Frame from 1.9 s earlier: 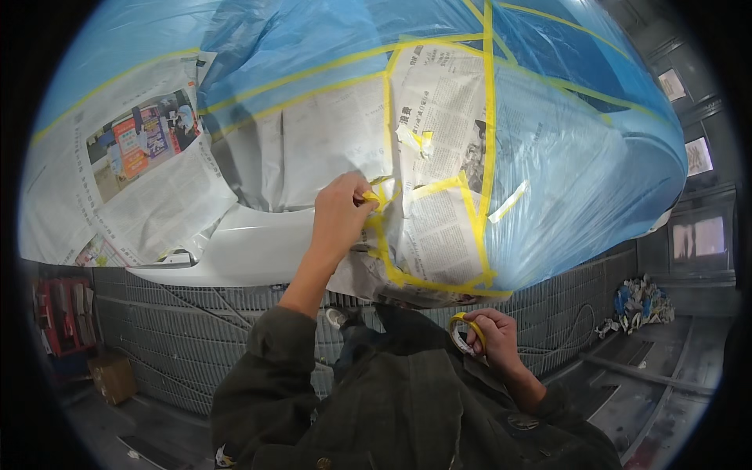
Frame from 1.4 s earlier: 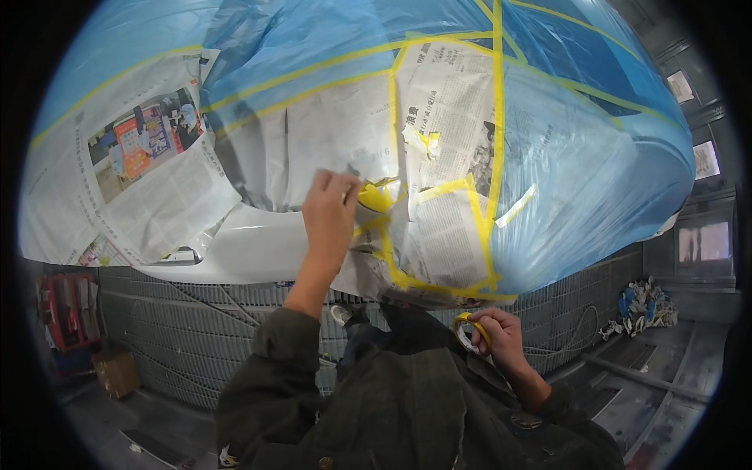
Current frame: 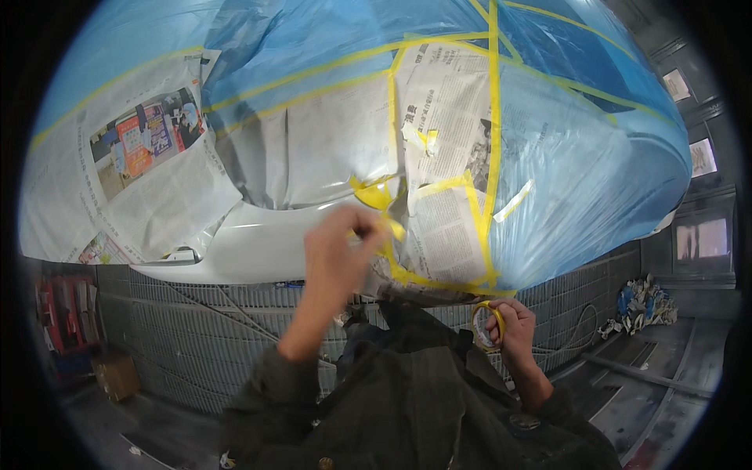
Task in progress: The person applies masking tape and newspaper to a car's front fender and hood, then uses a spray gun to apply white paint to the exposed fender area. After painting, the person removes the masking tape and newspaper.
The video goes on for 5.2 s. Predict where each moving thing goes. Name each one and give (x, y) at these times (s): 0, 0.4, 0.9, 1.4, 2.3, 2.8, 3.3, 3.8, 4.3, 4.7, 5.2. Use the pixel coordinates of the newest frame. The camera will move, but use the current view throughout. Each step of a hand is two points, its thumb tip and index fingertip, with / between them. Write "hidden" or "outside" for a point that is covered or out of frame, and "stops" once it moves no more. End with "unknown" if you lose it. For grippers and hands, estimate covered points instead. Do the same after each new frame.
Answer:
roll of yellow masking tape: (488, 325) (476, 331) (472, 331) (467, 324) (481, 328) (480, 327) (478, 327) (479, 328) (476, 326) (475, 321) (469, 319)
short strip of yellow tape: (394, 228) (372, 190) (373, 194) (369, 194) hidden hidden hidden hidden hidden hidden hidden
short strip of yellow tape: hidden hidden hidden (461, 304) (375, 189) stops
left hand: (386, 238)/(380, 230) (375, 197)/(366, 184) (372, 195)/(367, 185) (463, 323)/(461, 307) (375, 196)/(369, 184) (370, 196)/(369, 187) (355, 189)/(349, 178) (379, 194)/(372, 183) (387, 196)/(375, 179) (344, 200)/(344, 187) (350, 205)/(353, 190)
right hand: (498, 304)/(486, 307) (488, 313)/(474, 317) (484, 314)/(470, 318) (474, 329)/(473, 292) (494, 312)/(481, 315) (492, 313)/(479, 316) (490, 313)/(477, 316) (490, 315)/(477, 318) (487, 313)/(474, 316) (486, 309)/(473, 312) (482, 307)/(468, 311)

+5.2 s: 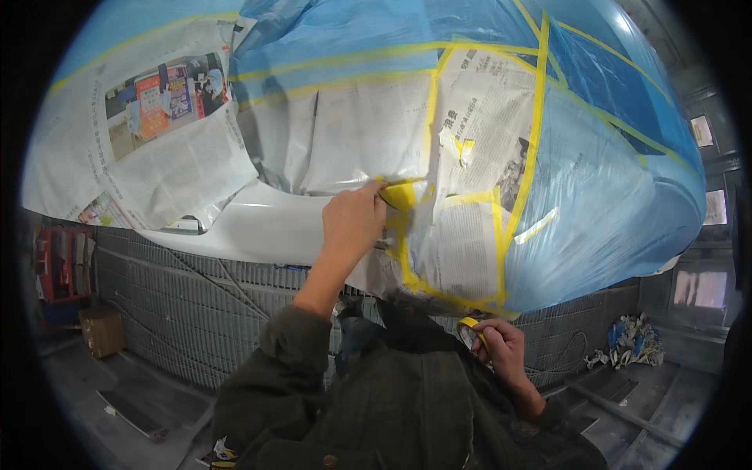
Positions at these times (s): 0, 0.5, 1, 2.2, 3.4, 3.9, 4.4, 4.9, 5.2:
roll of yellow masking tape: (472, 337) (470, 341) (463, 342) (455, 341) (344, 376) (322, 391) (381, 409) (422, 406) (389, 419)
left hand: (377, 202)/(382, 187) (374, 204)/(381, 185) (367, 198)/(377, 179) (424, 285)/(426, 263) (350, 385)/(352, 375) (337, 392)/(337, 383) (373, 377)/(376, 384) (381, 235)/(367, 225) (416, 202)/(401, 180)
right hand: (487, 327)/(473, 329) (486, 330)/(473, 332) (480, 330)/(466, 332) (471, 333)/(458, 332) (404, 180)/(420, 175) (407, 181)/(413, 172) (411, 390)/(399, 393) (431, 399)/(423, 403) (400, 419)/(388, 422)

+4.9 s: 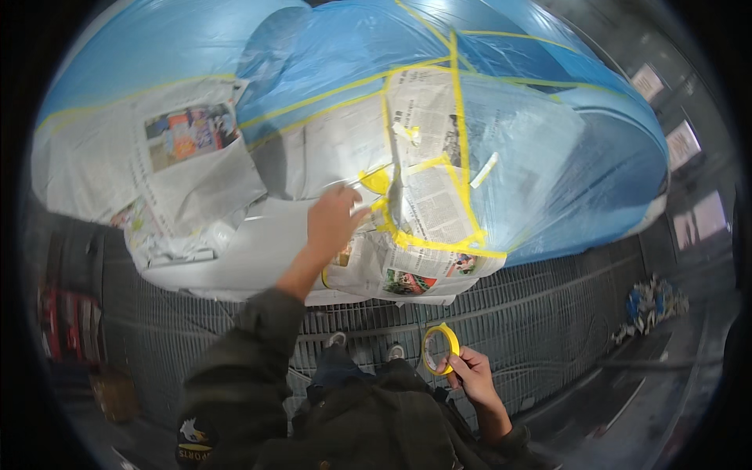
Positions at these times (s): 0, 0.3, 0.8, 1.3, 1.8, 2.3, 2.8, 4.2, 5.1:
roll of yellow masking tape: (441, 350) (413, 376) (403, 402) outside outside outside outside outside hidden
long grey air hose: (442, 317) (442, 317) (442, 317) (442, 317) (442, 317) (442, 317) (442, 317) (442, 317) (423, 348)
left hand: (369, 215)/(357, 209) (392, 191)/(377, 179) (391, 197)/(384, 174) (349, 183)/(340, 177) (280, 365)/(266, 360) (242, 392)/(232, 392) (223, 422)/(217, 416) (230, 412)/(226, 416) (283, 375)/(269, 359)
right hand: (452, 356)/(446, 364) (427, 388)/(417, 395) (408, 415)/(396, 417) outside outside outside (355, 442)/(359, 438) (341, 443)/(343, 440) (418, 344)/(421, 342)

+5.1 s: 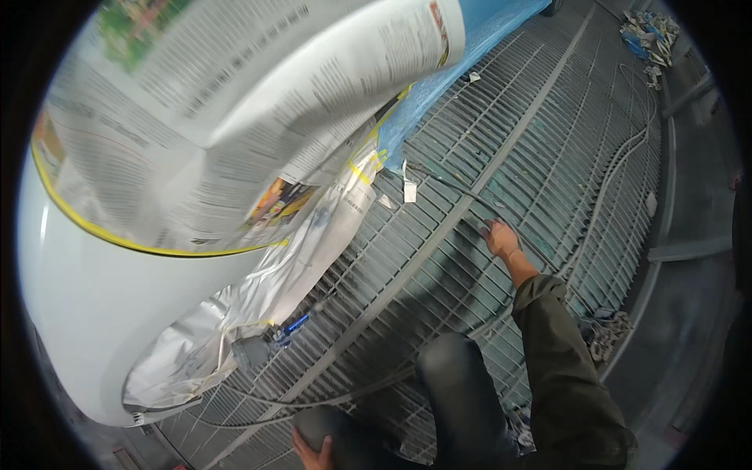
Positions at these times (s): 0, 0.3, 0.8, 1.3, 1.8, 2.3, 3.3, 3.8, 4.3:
blue spray gun with grey paint cup: (276, 337) (276, 337) (276, 337) (276, 337) (288, 324) (290, 359) hidden hidden hidden
long grey air hose: (498, 220) (462, 186) (469, 206) (359, 369) (319, 430) (315, 432) (304, 437) outside outside
left hand: (329, 438)/(297, 428) (337, 414)/(305, 412) (348, 371)/(340, 361) (293, 394)/(311, 384) (292, 462)/(293, 443) outside/(297, 460) outside/(286, 460) outside outside
right hand: (483, 229)/(484, 224) (461, 196)/(461, 184) (463, 217)/(471, 219) (365, 360)/(361, 353) (314, 321)/(303, 309) (315, 350)/(306, 340) unknown

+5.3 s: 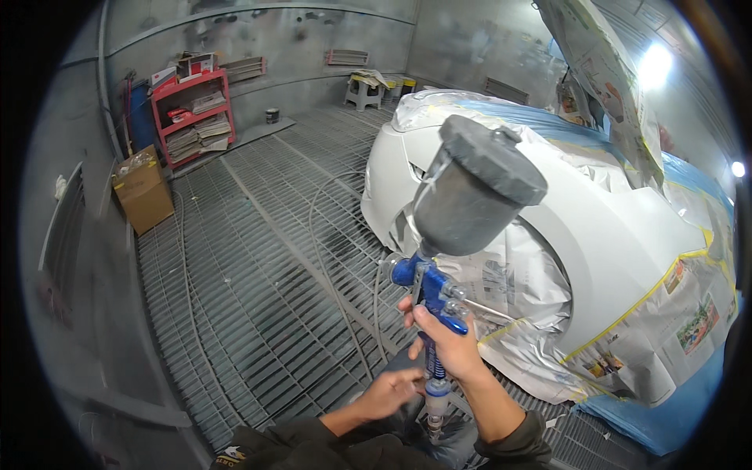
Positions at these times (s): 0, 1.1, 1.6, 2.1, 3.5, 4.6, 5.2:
blue spray gun with grey paint cup: (432, 270) (419, 281) (439, 301) (654, 365) (597, 454) (505, 350) (502, 351)
long grey air hose: (432, 437) (434, 444) (440, 435) (443, 430) (441, 434) (406, 413) (405, 413)
left hand: (425, 393)/(435, 386) (420, 382)/(425, 378) (422, 388)/(427, 379) (454, 438)/(445, 439) (441, 426)/(440, 423) (421, 401)/(421, 397) (421, 402)/(420, 398)
right hand: (418, 307)/(408, 297) (405, 313)/(402, 322) (422, 330)/(416, 312) (622, 372)/(630, 349) outside (479, 384)/(468, 376) (477, 388)/(467, 383)

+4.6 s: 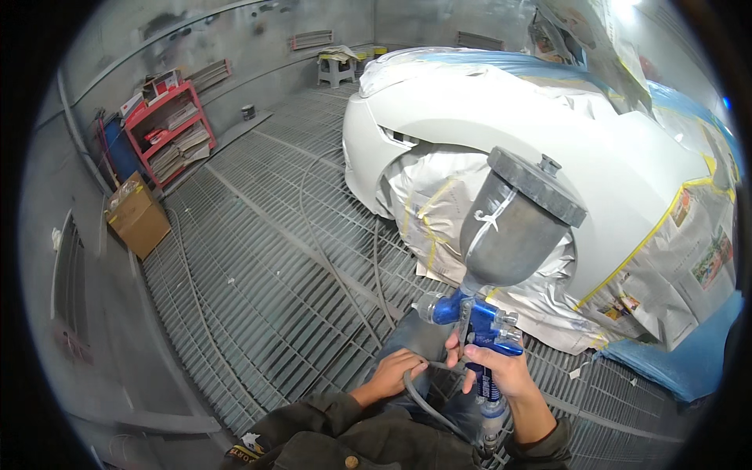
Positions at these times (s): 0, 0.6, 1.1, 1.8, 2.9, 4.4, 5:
blue spray gun with grey paint cup: (479, 305) (479, 309) (568, 364) (558, 366) (512, 331) (583, 362) (510, 354)
long grey air hose: (411, 382) (410, 382) (457, 377) (459, 341) (436, 315) (471, 357) (461, 365)
left hand: (424, 368)/(424, 363) (424, 368)/(424, 364) (455, 367)/(448, 363) (447, 345)/(447, 340) (422, 319)/(419, 316) (461, 360)/(464, 355) (466, 377)/(468, 372)
right hand: (465, 346)/(454, 338) (465, 351)/(456, 345) (544, 381)/(551, 356) (541, 359)/(544, 354) (492, 320)/(508, 312) (566, 367)/(568, 357) (519, 365)/(533, 348)

